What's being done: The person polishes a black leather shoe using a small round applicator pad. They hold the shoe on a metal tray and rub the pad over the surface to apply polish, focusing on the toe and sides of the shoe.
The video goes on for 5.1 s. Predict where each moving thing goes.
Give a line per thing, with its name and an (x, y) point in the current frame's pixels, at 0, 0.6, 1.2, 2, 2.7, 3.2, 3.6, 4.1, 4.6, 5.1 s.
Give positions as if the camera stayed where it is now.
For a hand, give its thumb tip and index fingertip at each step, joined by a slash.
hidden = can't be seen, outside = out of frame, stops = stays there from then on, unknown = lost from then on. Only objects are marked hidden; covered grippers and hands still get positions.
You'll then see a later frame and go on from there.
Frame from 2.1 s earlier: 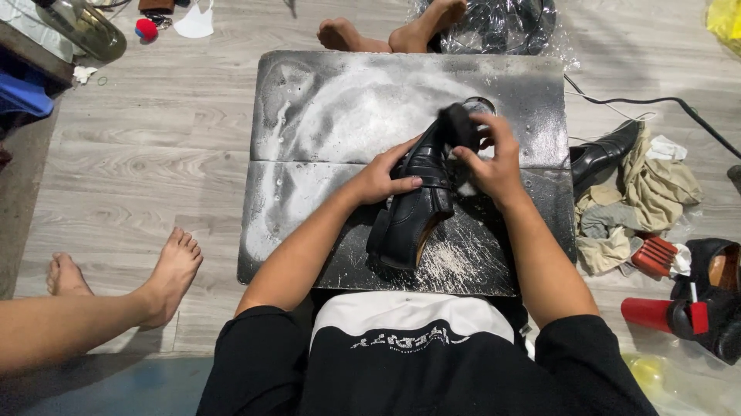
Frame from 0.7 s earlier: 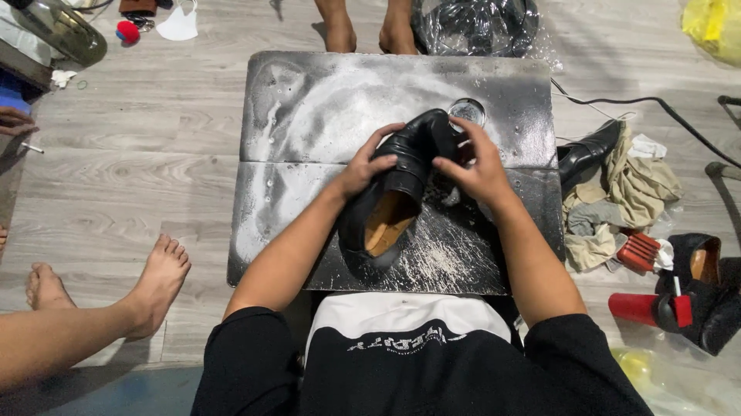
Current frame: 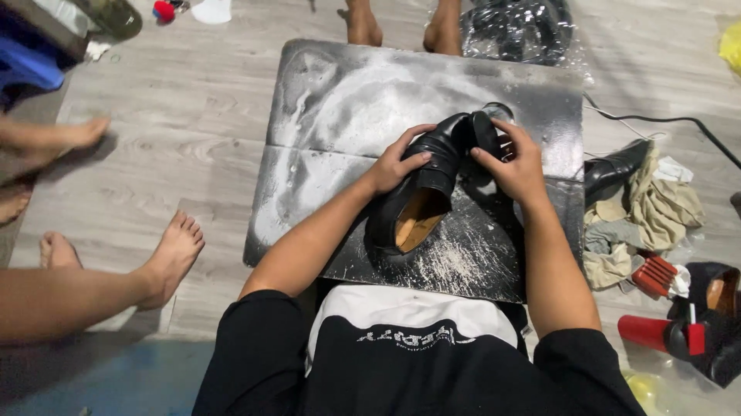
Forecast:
black oval polishing pad: (484, 138) (469, 160) (479, 138) (481, 139) (472, 146) (482, 137) (484, 138) (466, 165) (480, 143) (476, 158)
right hand: (471, 155)/(490, 122) (462, 186)/(468, 141) (466, 158)/(485, 125) (470, 164)/(487, 130) (472, 175)/(483, 139) (473, 159)/(491, 130) (470, 163)/(488, 129) (464, 185)/(471, 145) (467, 162)/(485, 131) (464, 178)/(477, 157)

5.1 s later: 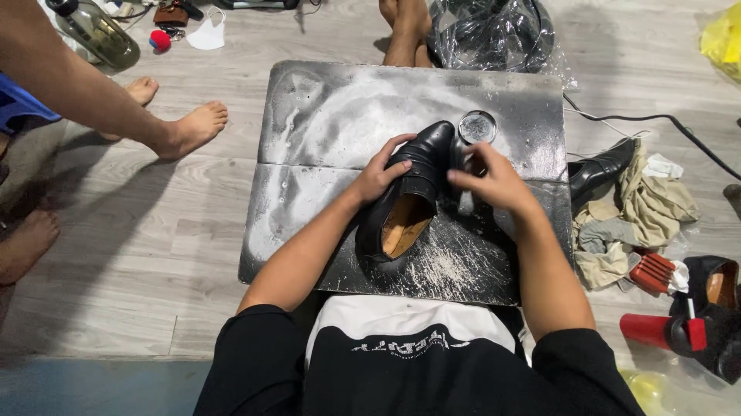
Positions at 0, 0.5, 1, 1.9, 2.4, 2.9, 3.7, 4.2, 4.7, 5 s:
black leather dress shoe: (410, 190) (411, 194) (406, 207) (435, 184) (445, 186) (447, 186) (436, 157) (441, 167) (437, 155) (438, 157)
black oval polishing pad: (460, 159) (445, 175) (438, 161) (411, 142) (428, 161) (433, 158) (448, 184) (464, 221) (442, 180) (454, 196)
left hand: (412, 164)/(418, 134) (420, 167)/(428, 136) (423, 179)/(421, 129) (412, 162)/(396, 136) (414, 181)/(425, 146) (425, 185)/(440, 145) (438, 199)/(455, 177) (452, 228)/(471, 222) (434, 197)/(449, 183) (439, 205)/(460, 199)
right hand: (449, 180)/(461, 159) (444, 190)/(448, 156) (432, 180)/(436, 139) (448, 188)/(448, 136) (456, 162)/(447, 134) (458, 167)/(443, 135) (457, 163)/(442, 135) (461, 164)/(443, 135) (463, 169)/(440, 135) (469, 173)/(442, 134)

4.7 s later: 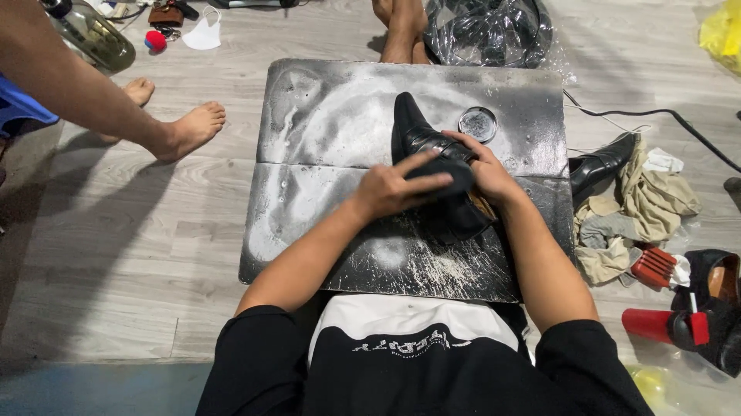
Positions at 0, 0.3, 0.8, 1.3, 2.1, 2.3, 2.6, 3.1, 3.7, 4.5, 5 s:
black leather dress shoe: (434, 154) (436, 156) (441, 162) (441, 163) (449, 178) (439, 162) (444, 166) (449, 171) (448, 177) (441, 167) (436, 158)
black oval polishing pad: (440, 179) (452, 195) (462, 212) (462, 213) (430, 159) (459, 211) (437, 177) (430, 168) (423, 155) (472, 231) (453, 196)
left hand: (431, 196)/(447, 182) (437, 204)/(457, 198) (444, 218)/(467, 216) (447, 220)/(469, 214) (425, 181)/(440, 164) (444, 224)/(464, 214) (431, 194)/(448, 181) (424, 184)/(444, 174) (418, 175)/(432, 156) (454, 239)/(478, 232) (441, 209)/(460, 192)

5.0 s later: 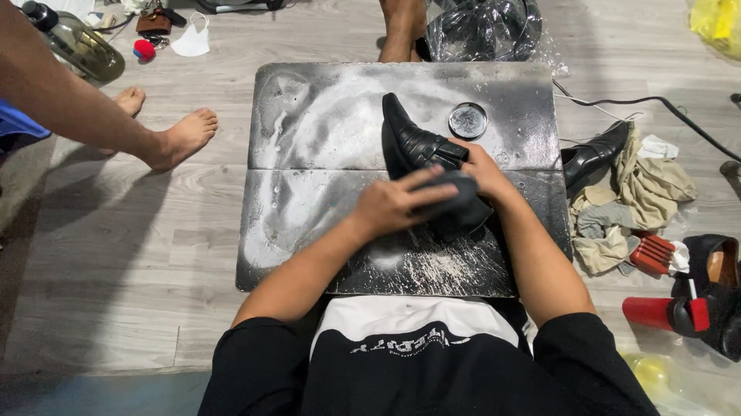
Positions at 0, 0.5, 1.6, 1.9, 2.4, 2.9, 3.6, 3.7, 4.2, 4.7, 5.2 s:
black leather dress shoe: (426, 156) (438, 177) (440, 180) (431, 162) (434, 166) (431, 163) (429, 158) (430, 161) (442, 181) (443, 177) (432, 162)
black oval polishing pad: (443, 193) (411, 153) (418, 157) (458, 212) (469, 243) (458, 213) (430, 186) (439, 201) (413, 165) (423, 177) (441, 201)
left hand: (432, 206)/(451, 189) (409, 175)/(420, 149) (411, 177)/(425, 156) (442, 222)/(462, 209) (452, 243)/(475, 239) (440, 222)/(460, 211) (429, 206)/(440, 180) (436, 217)/(447, 194) (421, 186)/(424, 161) (428, 195)/(435, 172) (437, 216)/(449, 195)

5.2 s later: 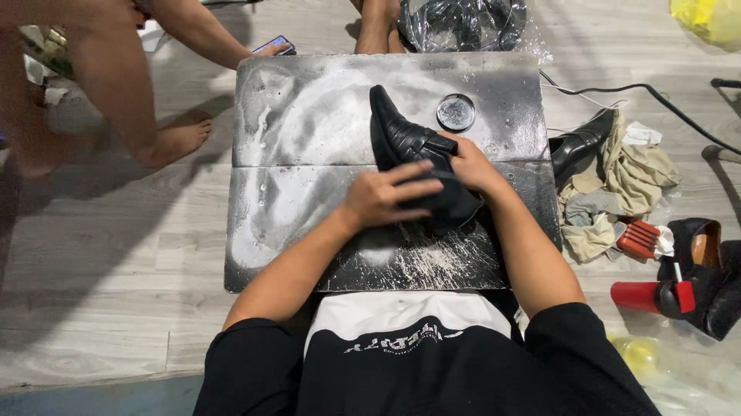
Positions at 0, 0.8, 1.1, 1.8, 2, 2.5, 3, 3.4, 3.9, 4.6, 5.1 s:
black oval polishing pad: (431, 193) (425, 188) (414, 170) (418, 175) (443, 201) (441, 197) (433, 188) (446, 213) (447, 202) (444, 193) (446, 204)
left hand: (427, 208)/(438, 187) (424, 206)/(434, 179) (418, 192)/(425, 166) (422, 193)/(427, 166) (439, 214)/(449, 191) (434, 211)/(445, 189) (431, 204)/(440, 179) (441, 227)/(453, 206) (443, 220)/(456, 193) (436, 206)/(446, 180) (441, 217)/(454, 194)
right hand: (455, 157)/(423, 136) (452, 157)/(423, 135) (448, 158)/(423, 136) (450, 156)/(422, 136) (447, 157)/(423, 137) (444, 155)/(423, 138) (451, 157)/(422, 135) (454, 161)/(427, 135) (462, 161)/(440, 134) stops

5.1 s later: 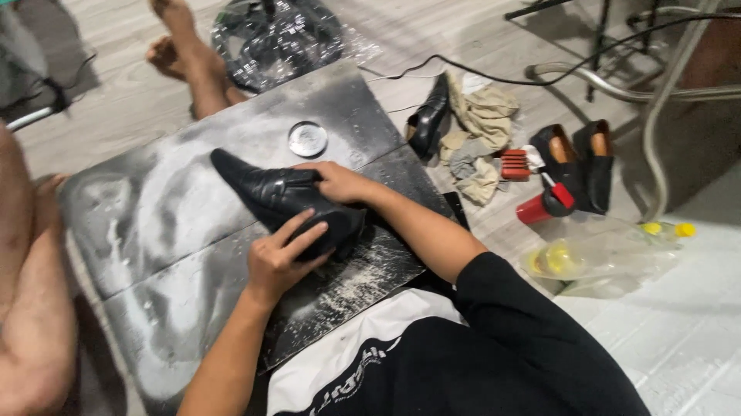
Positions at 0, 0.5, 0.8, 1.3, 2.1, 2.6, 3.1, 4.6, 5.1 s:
black leather dress shoe: (284, 196) (276, 199) (275, 198) (282, 201) (305, 210) (303, 213) (298, 207) (273, 196) (272, 185)
black oval polishing pad: (320, 235) (320, 242) (309, 241) (340, 245) (253, 209) (259, 208) (258, 215) (295, 231) (263, 216)
left hand: (323, 248)/(320, 224) (320, 253)/(315, 233) (313, 256)/(305, 234) (340, 256)/(337, 237) (280, 221)/(259, 196) (282, 220)/(264, 199) (283, 233)/(267, 209) (308, 242)/(296, 220) (274, 221)/(238, 204)
right hand: (320, 185)/(288, 172) (309, 193)/(278, 182) (308, 190)/(276, 181) (306, 189)/(278, 181) (322, 193)/(288, 178) (318, 191)/(281, 181) (316, 193)/(281, 183) (307, 192)/(275, 178) (299, 208)/(275, 164)

